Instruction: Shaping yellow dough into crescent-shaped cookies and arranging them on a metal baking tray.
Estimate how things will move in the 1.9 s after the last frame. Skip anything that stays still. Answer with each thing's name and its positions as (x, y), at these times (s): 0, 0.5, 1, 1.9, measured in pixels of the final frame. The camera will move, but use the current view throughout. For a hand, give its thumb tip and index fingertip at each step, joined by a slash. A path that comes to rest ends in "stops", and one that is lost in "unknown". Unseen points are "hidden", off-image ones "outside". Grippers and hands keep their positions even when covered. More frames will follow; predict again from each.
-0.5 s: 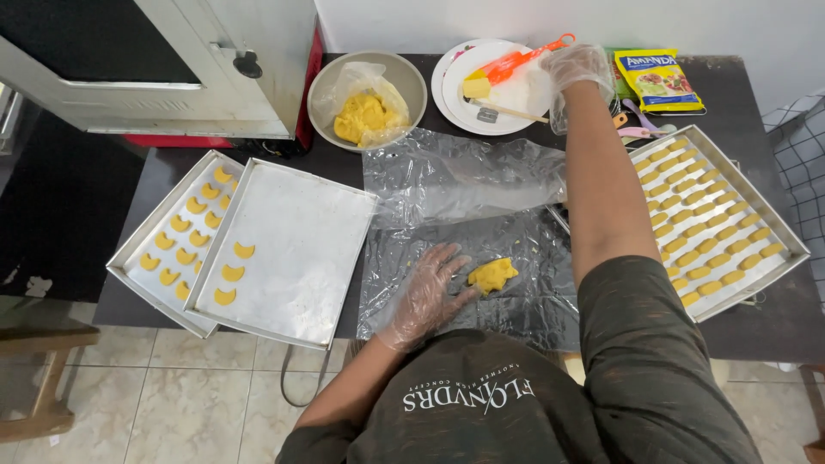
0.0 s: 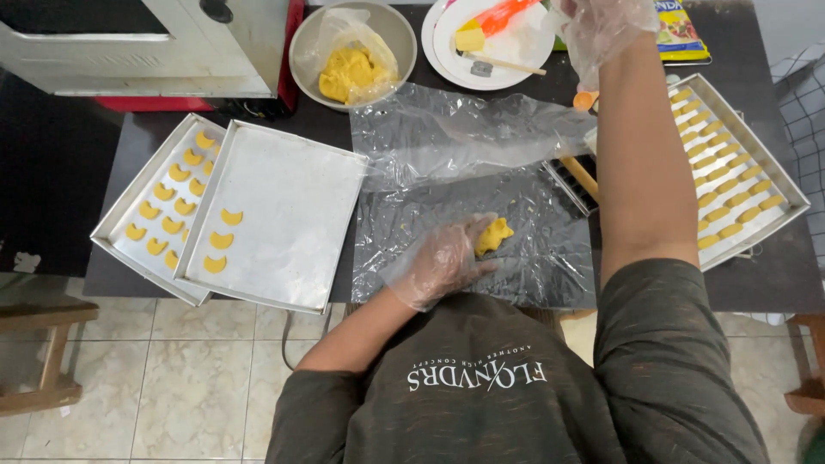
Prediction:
small lump of yellow dough: (492, 236) (462, 202) (388, 195) (399, 201)
left hand: (502, 260)/(491, 214) (471, 210)/(468, 195) (397, 195)/(388, 184) (404, 204)/(401, 187)
right hand: (593, 35)/(585, 22) (518, 177)/(523, 175) (498, 185)/(512, 182) (509, 180)/(538, 210)

